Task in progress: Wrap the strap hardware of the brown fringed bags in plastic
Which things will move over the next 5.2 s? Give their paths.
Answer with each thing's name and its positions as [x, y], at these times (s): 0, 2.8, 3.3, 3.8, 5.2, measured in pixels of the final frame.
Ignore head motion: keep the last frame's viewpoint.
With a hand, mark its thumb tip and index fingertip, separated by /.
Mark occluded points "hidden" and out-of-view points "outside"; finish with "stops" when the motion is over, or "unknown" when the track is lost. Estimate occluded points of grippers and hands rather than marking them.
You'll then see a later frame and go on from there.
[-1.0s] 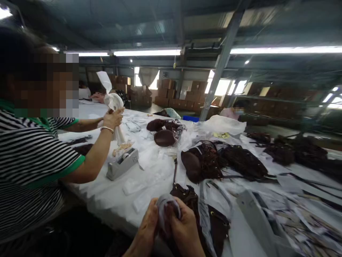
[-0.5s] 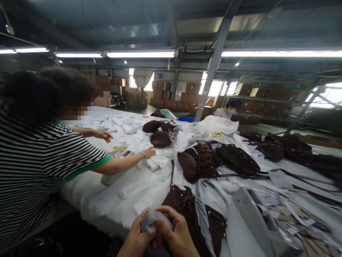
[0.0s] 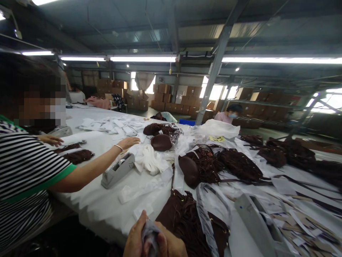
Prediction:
plastic-wrapped coiled strap: [150, 237] hidden hidden hidden [168, 235]
left hand: [147, 213]/[146, 221] [181, 231]/[174, 235] unknown

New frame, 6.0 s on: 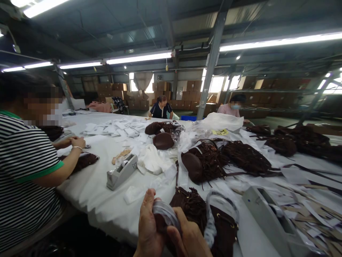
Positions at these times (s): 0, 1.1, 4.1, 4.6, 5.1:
plastic-wrapped coiled strap: [166, 216] [166, 218] hidden hidden [167, 169]
right hand: [167, 223]/[167, 220] [159, 222]/[167, 214] unknown

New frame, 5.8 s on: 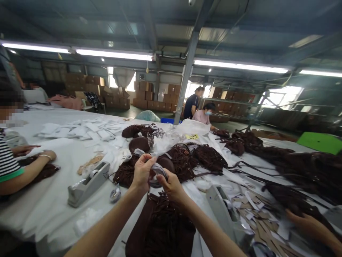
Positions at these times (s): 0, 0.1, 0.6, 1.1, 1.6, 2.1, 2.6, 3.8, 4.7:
plastic-wrapped coiled strap: [156, 175] [155, 177] [158, 193] [158, 192] [155, 194] [161, 203] [169, 224] [170, 229] [168, 220]
left hand: [156, 156]/[151, 159] [153, 157]/[151, 162] [165, 185]/[159, 187] [155, 170]/[155, 175] [154, 168]/[151, 174] [171, 191]/[165, 188] [174, 215]/[170, 222] [176, 234]/[173, 225] [174, 223]/[173, 215]
right hand: [155, 173]/[154, 176] [156, 176]/[156, 180] [154, 204]/[155, 196] [158, 193]/[158, 195] [152, 198]/[155, 193] [162, 203]/[165, 203] [171, 225]/[174, 216] [171, 221]/[175, 218] [170, 215]/[173, 215]

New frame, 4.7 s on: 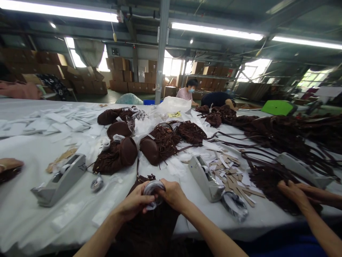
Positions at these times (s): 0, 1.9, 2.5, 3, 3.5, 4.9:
cardboard strip with white backing: hidden hidden hidden [225, 174] [182, 189] [154, 206]
tan cardboard strip: hidden hidden hidden [255, 192] hidden [195, 206]
right hand: [155, 189]/[159, 189] [168, 207]/[168, 208] [251, 198]/[249, 198] [226, 182]/[225, 183] [187, 195]/[185, 194] [153, 203]/[155, 209]

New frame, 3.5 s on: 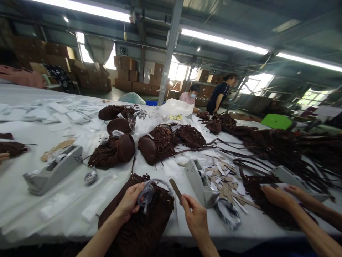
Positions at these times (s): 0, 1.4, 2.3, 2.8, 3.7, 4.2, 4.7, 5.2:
plastic-wrapped coiled strap: [145, 195] [145, 196] [150, 198] [145, 197] [144, 202] [151, 199] [160, 199] [163, 196]
cardboard strip with white backing: [176, 190] [146, 204] [146, 185] [141, 187] [147, 187] [153, 189] [159, 194] [161, 194]
left hand: [145, 182]/[145, 191] [143, 183]/[143, 190] [151, 192]/[150, 194] [148, 188]/[148, 192] [147, 197]/[146, 200] [151, 201]/[152, 203] [157, 201]/[156, 204] [159, 199]/[156, 201]
right hand: [181, 196]/[179, 195] [145, 200]/[147, 207] [149, 193]/[147, 201] [146, 213]/[148, 199] [151, 189]/[148, 190] [153, 192]/[155, 192] [164, 193]/[159, 195] [167, 191]/[161, 195]

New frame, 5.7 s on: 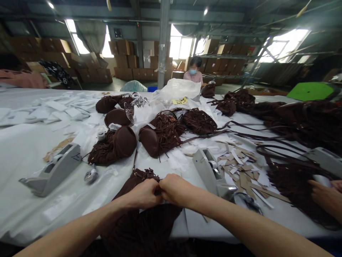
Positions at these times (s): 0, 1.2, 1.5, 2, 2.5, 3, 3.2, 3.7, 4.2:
plastic-wrapped coiled strap: [159, 193] [159, 195] [161, 192] [164, 197] [165, 200] [162, 200] stops
left hand: [162, 200]/[162, 202] [164, 179]/[164, 185] [164, 180]/[165, 180] [163, 186]/[163, 185] [160, 192]/[161, 190] stops
right hand: [165, 192]/[164, 194] [167, 188]/[163, 189] [169, 192]/[163, 182] [172, 200]/[164, 186] [181, 204]/[177, 189] [234, 180]/[228, 187] [229, 181]/[225, 188] [231, 182]/[229, 185] [239, 198]/[237, 200]

